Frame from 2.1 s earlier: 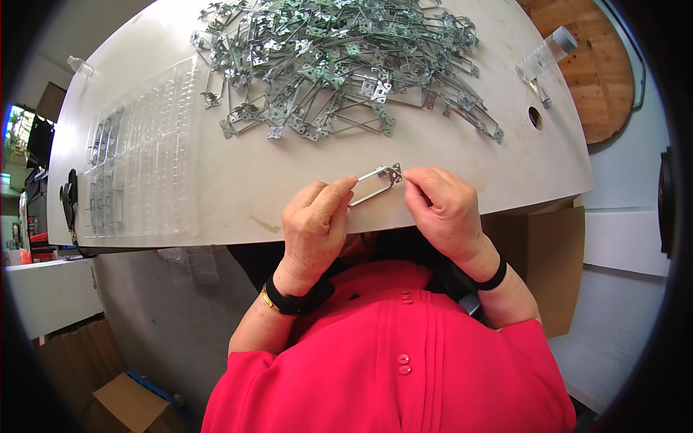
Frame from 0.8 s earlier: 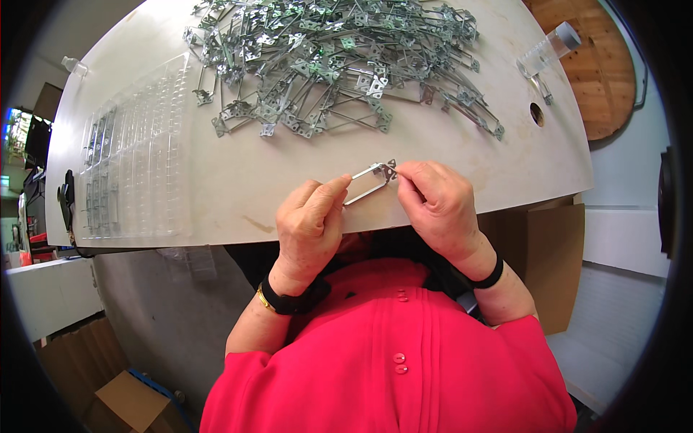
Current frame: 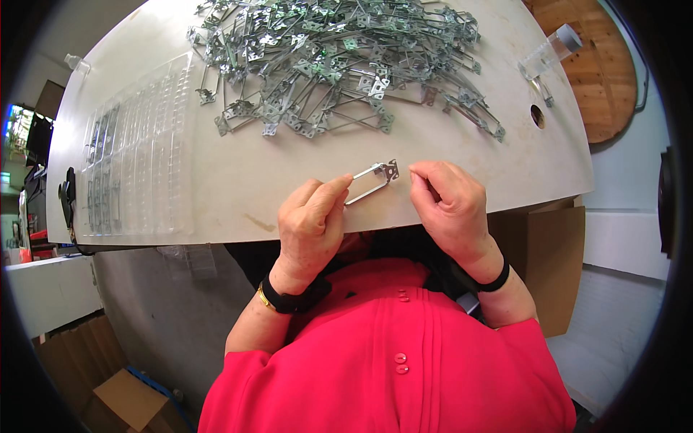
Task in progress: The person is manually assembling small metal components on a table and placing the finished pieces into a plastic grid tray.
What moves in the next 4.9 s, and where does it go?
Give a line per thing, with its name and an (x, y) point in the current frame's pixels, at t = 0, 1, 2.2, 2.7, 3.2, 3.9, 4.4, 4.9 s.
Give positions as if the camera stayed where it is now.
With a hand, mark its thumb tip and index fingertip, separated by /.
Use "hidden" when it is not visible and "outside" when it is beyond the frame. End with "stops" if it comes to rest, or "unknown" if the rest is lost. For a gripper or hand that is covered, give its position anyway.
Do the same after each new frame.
right hand: (417, 177)/(418, 172) (414, 174)/(416, 172) (413, 173)/(414, 173) (411, 184)/(411, 183) (410, 185)/(412, 186) (409, 180)/(409, 180) stops

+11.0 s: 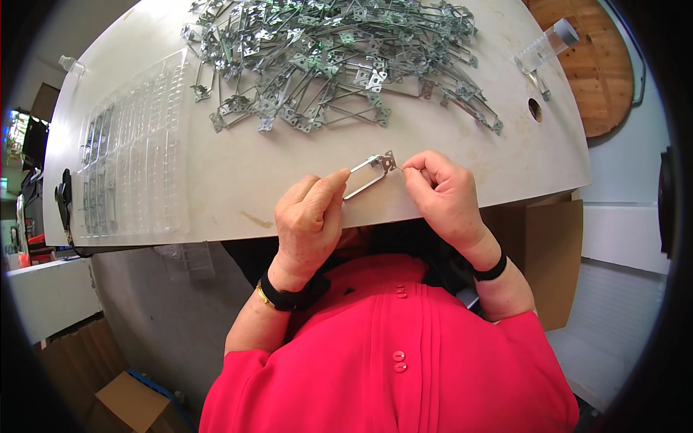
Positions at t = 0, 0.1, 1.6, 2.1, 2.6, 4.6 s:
metal wire bracket with end plates: (361, 176) (360, 176) (359, 176) (359, 177) (359, 177) (325, 165)
thin metal pin tool: (401, 169) (398, 169) (399, 169) (399, 168) (399, 168) (447, 143)
left hand: (339, 184)/(344, 172) (339, 185)/(344, 172) (338, 184)/(343, 172) (338, 186)/(344, 173) (338, 186)/(344, 173) (305, 184)/(311, 164)
right hand: (406, 175)/(405, 179) (407, 173)/(407, 177) (411, 174)/(410, 178) (410, 174)/(409, 177) (410, 174)/(409, 177) (460, 148)/(455, 150)

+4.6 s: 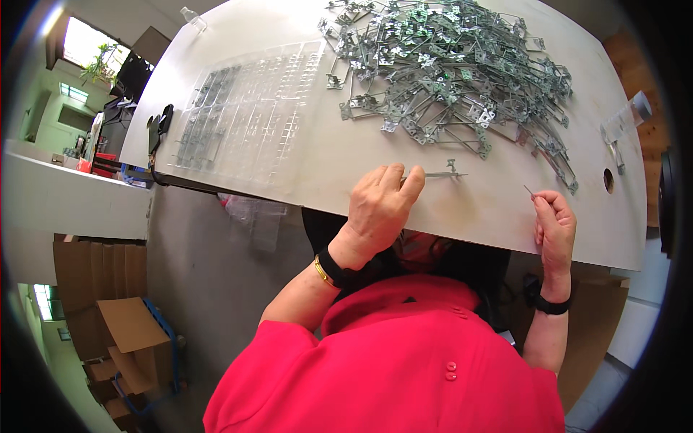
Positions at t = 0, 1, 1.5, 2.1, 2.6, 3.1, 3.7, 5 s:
metal wire bracket with end plates: (427, 175) (411, 175) (381, 174) (320, 128) (188, 120) (211, 125) (222, 134) (220, 144)
left hand: (405, 187)/(416, 171) (421, 195)/(420, 185) (375, 184)/(368, 177) (295, 136)/(293, 139) (178, 123)/(179, 130) (206, 129)/(204, 136) (222, 134)/(220, 137) (208, 151)/(215, 146)
right hand: (538, 197)/(533, 198) (536, 199)/(531, 198) (536, 196)/(532, 196) (542, 190)/(539, 193) (546, 191)/(543, 194) stops

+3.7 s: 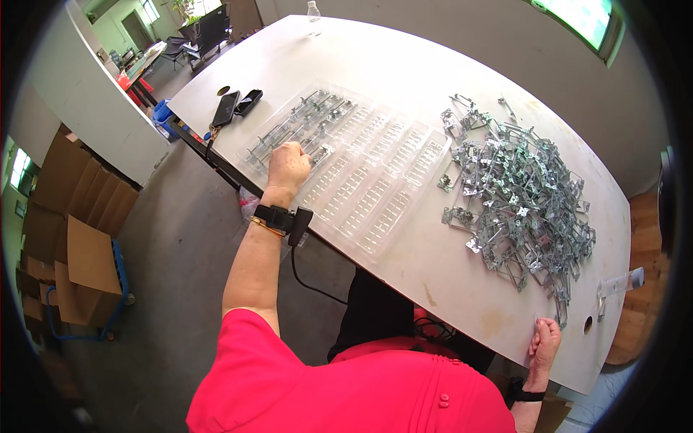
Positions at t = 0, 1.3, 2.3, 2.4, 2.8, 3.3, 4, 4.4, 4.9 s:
thin metal pin tool: (536, 317) (538, 317) (536, 316) (537, 314) (552, 314) (552, 315) (550, 316) (545, 321) (531, 331)
left hand: (308, 157)/(303, 158) (289, 167)/(296, 165) (349, 196)/(354, 186) (394, 234)/(401, 227) (441, 276)/(442, 273) (443, 271)/(442, 270) (437, 266)/(436, 266) (432, 260)/(429, 261) (424, 260)/(418, 264)
right hand: (543, 320)/(540, 322) (544, 320)/(541, 322) (542, 320)/(538, 322) (542, 320)/(538, 321) (553, 319)/(549, 319) (554, 321)/(551, 321) (552, 323)/(547, 323) (547, 330)/(543, 330) (534, 340)/(532, 339)

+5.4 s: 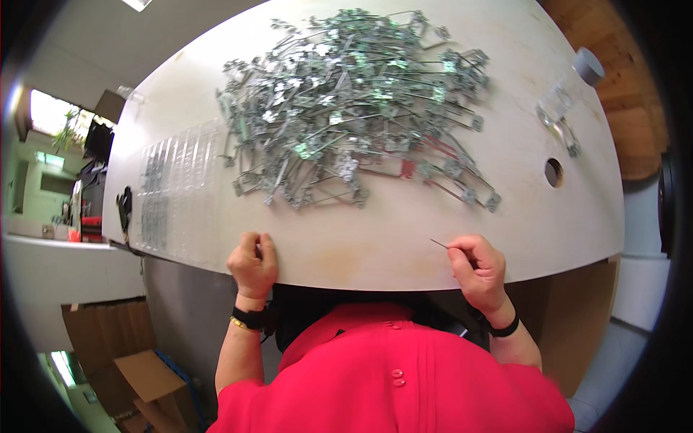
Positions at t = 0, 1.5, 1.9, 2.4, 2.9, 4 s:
thin metal pin tool: (440, 244) (461, 221) stops
metal wire bracket with end plates: (256, 184) (271, 182) (274, 185) (267, 184) (258, 215) (299, 239)
left hand: (263, 235)/(261, 243) (255, 191)/(255, 185) (264, 192)/(259, 188) (257, 190)/(255, 187) (259, 212)/(247, 198) (301, 272)/(289, 239)
right hand: (451, 252)/(451, 251) (469, 230)/(469, 229) (471, 227)/(470, 226) (472, 225)/(470, 225) (473, 227)/(472, 227) (471, 231)/(470, 228)

